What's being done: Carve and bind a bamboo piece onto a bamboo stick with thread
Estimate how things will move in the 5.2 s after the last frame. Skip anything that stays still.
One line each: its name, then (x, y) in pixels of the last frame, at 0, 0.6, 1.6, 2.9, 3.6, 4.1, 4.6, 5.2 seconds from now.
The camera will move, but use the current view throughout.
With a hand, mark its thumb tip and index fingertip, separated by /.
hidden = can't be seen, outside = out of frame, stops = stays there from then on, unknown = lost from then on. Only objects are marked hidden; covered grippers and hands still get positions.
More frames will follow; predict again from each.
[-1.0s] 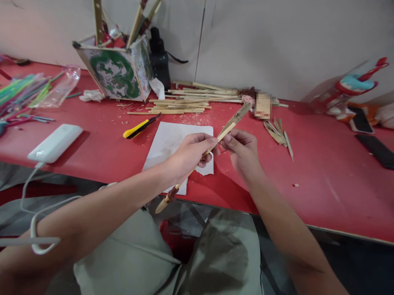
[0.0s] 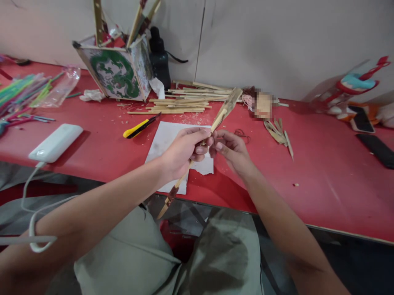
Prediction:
bamboo stick with carved tips: (200, 151) (201, 150) (205, 158) (198, 153) (194, 157) (196, 160) (199, 164) (207, 154)
dark red thread: (237, 136) (221, 141) (223, 143) (226, 143) (218, 139) (216, 136) (229, 135) (231, 136)
left hand: (211, 133)/(210, 141) (213, 133)/(207, 139) (218, 138)/(218, 144) (214, 141)/(214, 147) (207, 130)/(207, 135) (210, 133)/(210, 140) (212, 136)/(219, 145) (226, 139)/(224, 156)
right hand: (215, 145)/(211, 140) (227, 136)/(223, 140) (228, 132)/(228, 138) (238, 128)/(230, 133) (218, 135)/(215, 132) (219, 134)/(214, 132) (218, 137)/(214, 135) (220, 139)/(218, 148)

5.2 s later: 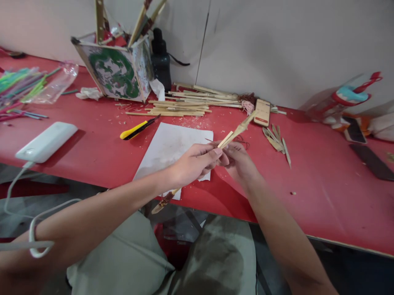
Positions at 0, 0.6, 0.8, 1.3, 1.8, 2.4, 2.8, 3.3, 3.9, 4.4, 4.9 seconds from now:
bamboo stick with carved tips: (206, 161) (206, 165) (207, 160) (206, 156) (207, 156) (201, 163) (198, 171) (196, 171) (196, 172) (195, 174) (194, 174)
dark red thread: (231, 143) (224, 153) (222, 152) (219, 148) (221, 146) (217, 144) (218, 146) (218, 149) (218, 155) stops
left hand: (227, 147)/(224, 164) (230, 150)/(221, 160) (225, 150)/(213, 149) (222, 147)/(217, 148) (220, 146)/(218, 144) (216, 138)/(216, 142) (215, 142)/(212, 148) (214, 143)/(208, 149) (215, 146)/(211, 151) (210, 145)/(210, 151) (209, 147)/(206, 150)
right hand: (221, 145)/(218, 154) (228, 146)/(219, 144) (227, 143)/(219, 142) (226, 142)/(222, 140) (226, 142)/(218, 138) (219, 143)/(216, 139) (219, 143)/(216, 137) (216, 144)/(217, 139) (221, 142)/(221, 144) (225, 139)/(219, 145) (217, 142)/(217, 147)

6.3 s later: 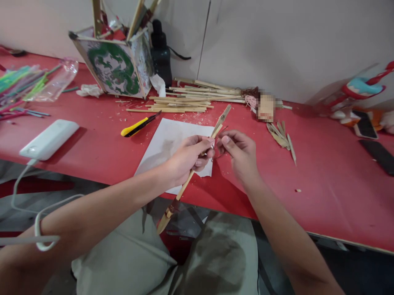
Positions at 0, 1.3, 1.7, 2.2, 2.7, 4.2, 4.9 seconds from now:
bamboo stick with carved tips: (196, 166) (199, 171) (194, 167) (198, 167) (199, 167) (199, 165) (200, 158)
left hand: (216, 139)/(209, 145) (216, 149)/(211, 152) (216, 148)/(211, 153) (219, 149)/(212, 155) (219, 148)/(211, 155) (219, 149)/(213, 154) (214, 148)/(208, 148)
right hand: (222, 136)/(221, 138) (218, 141)/(220, 145) (220, 138)/(222, 140) (225, 136)/(237, 135) (222, 138)/(236, 136) (222, 140)/(219, 138) (220, 142)/(216, 134)

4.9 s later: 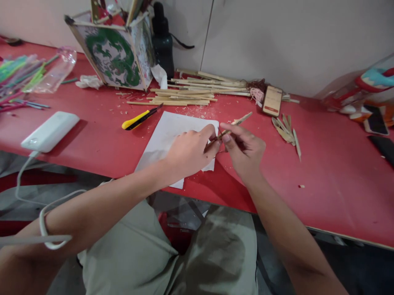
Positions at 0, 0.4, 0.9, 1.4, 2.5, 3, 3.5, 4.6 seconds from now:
bamboo stick with carved tips: (203, 152) (203, 154) (197, 159) (199, 160) (193, 158) (192, 163) (195, 160) (198, 166)
dark red thread: (222, 143) (223, 144) (226, 142) (226, 143) (241, 135) (220, 135) stops
left hand: (217, 141)/(212, 142) (218, 144)/(213, 143) (217, 146)/(216, 143) (222, 145)/(217, 153) (213, 120)/(215, 138) (211, 126)/(207, 136) (213, 130)/(215, 143) (216, 133)/(226, 145)
right hand: (224, 135)/(220, 127) (228, 134)/(226, 133) (230, 131)/(227, 133) (232, 129)/(233, 133) (214, 136)/(213, 138) (223, 133)/(223, 140) (223, 130)/(224, 136) (222, 133)/(217, 132)

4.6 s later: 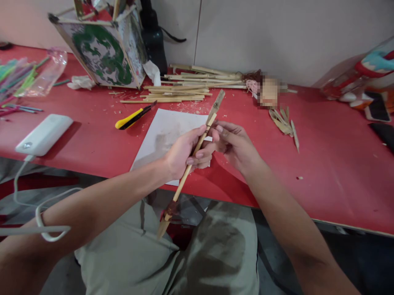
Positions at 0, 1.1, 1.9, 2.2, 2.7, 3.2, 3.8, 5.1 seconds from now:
bamboo stick with carved tips: (191, 162) (194, 156) (195, 149) (198, 153) (202, 153) (198, 150) (196, 153) (199, 156)
dark red thread: (214, 133) (214, 134) (214, 131) (212, 134) (217, 139) (218, 149) (220, 148) (217, 143)
left hand: (208, 127)/(218, 140) (209, 128)/(207, 136) (213, 129)/(208, 137) (211, 126)/(211, 136) (225, 136)/(213, 136) (211, 129)/(214, 140) (211, 128)/(210, 139) (208, 130)/(209, 138)
right hand: (215, 127)/(210, 127) (212, 127)/(214, 129) (218, 123)/(214, 130) (216, 125)/(208, 127) (216, 125)/(217, 132) (217, 125)/(215, 127) stops

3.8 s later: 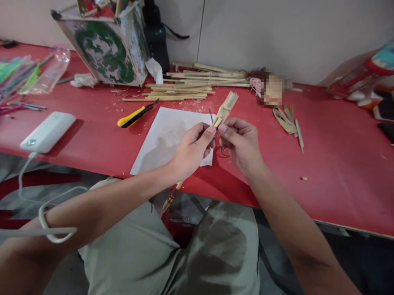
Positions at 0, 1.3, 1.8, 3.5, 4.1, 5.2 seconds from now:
left hand: (214, 127)/(213, 138) (211, 128)/(212, 137) (213, 126)/(215, 138) (214, 127)/(213, 136) (218, 124)/(216, 143) (223, 125)/(218, 138)
right hand: (219, 125)/(222, 129) (220, 125)/(220, 127) (222, 123)/(221, 128) (219, 128)/(213, 127) (220, 130)/(213, 127) (219, 128)/(218, 126)

